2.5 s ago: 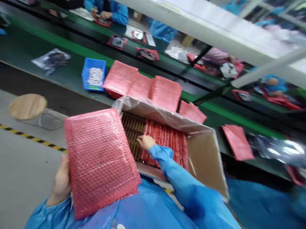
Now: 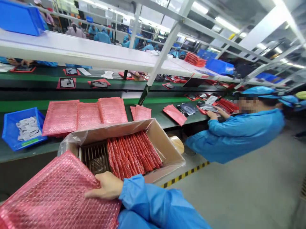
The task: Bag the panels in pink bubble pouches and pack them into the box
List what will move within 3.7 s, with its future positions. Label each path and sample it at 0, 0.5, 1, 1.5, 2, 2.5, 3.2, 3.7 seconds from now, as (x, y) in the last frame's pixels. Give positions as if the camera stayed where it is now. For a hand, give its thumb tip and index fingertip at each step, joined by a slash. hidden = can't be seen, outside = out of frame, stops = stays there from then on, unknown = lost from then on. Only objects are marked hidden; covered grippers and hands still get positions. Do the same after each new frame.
stack of pink bubble pouches: (60, 198) (64, 224) (66, 228) outside (76, 224) (65, 228) outside outside
panel in pink bubble pouch: hidden (129, 157) (110, 164) (110, 162) hidden hidden hidden hidden
right hand: (84, 199)/(94, 191) (137, 153)/(136, 145) (110, 161)/(109, 150) (111, 165)/(109, 153) unknown

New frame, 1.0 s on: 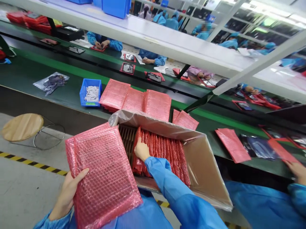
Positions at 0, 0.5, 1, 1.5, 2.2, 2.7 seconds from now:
left hand: (91, 168)/(88, 162) (90, 168)/(88, 161) (81, 168)/(86, 162) (88, 168)/(88, 159) (90, 166)/(91, 162) (92, 166)/(91, 162)

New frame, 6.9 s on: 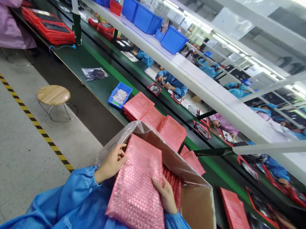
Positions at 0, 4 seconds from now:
stack of pink bubble pouches: (138, 181) (105, 154)
left hand: (126, 156)/(127, 148) (106, 144)/(109, 143)
right hand: (160, 178)/(156, 169) (130, 167)/(130, 166)

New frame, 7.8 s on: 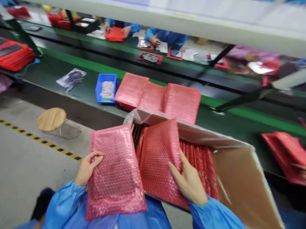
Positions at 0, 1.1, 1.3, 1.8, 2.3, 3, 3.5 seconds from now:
stack of pink bubble pouches: (115, 172) (130, 170) (168, 167) (138, 148) (134, 145) hidden hidden
empty pink bubble pouch: hidden hidden hidden hidden (184, 98) (189, 100) (201, 105)
left hand: (105, 155)/(105, 154) (114, 155)/(113, 144) (127, 158)/(130, 143) (123, 153)/(129, 140) (123, 151)/(129, 142) (121, 146)/(127, 144) (126, 147)/(130, 144)
right hand: (171, 162)/(174, 149) (147, 164)/(140, 157) (180, 165)/(180, 156) (140, 142)/(145, 130) (133, 144)/(133, 143) (192, 106)/(196, 109) (209, 110)/(208, 109)

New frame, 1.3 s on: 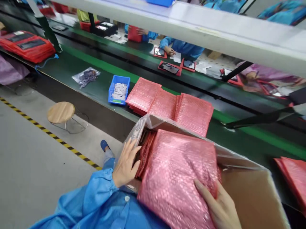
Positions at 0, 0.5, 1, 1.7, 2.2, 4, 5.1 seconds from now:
stack of pink bubble pouches: (178, 178) (144, 153) (140, 150) hidden hidden hidden hidden
empty pink bubble pouch: hidden hidden (199, 111) (202, 113) (219, 119) hidden hidden
plastic-lined cardboard box: (201, 181) (201, 181) (201, 181) (201, 181) (201, 181) (188, 180) (190, 171)
left hand: (136, 162)/(141, 147) (131, 157)/(138, 145) (132, 155)/(138, 146) (129, 150)/(134, 148) (135, 151)/(139, 149) unknown
right hand: (193, 179)/(191, 169) (147, 148)/(153, 136) (138, 149)/(139, 148) (203, 119)/(206, 123) (225, 125)/(223, 124) (280, 207)/(285, 204) unknown

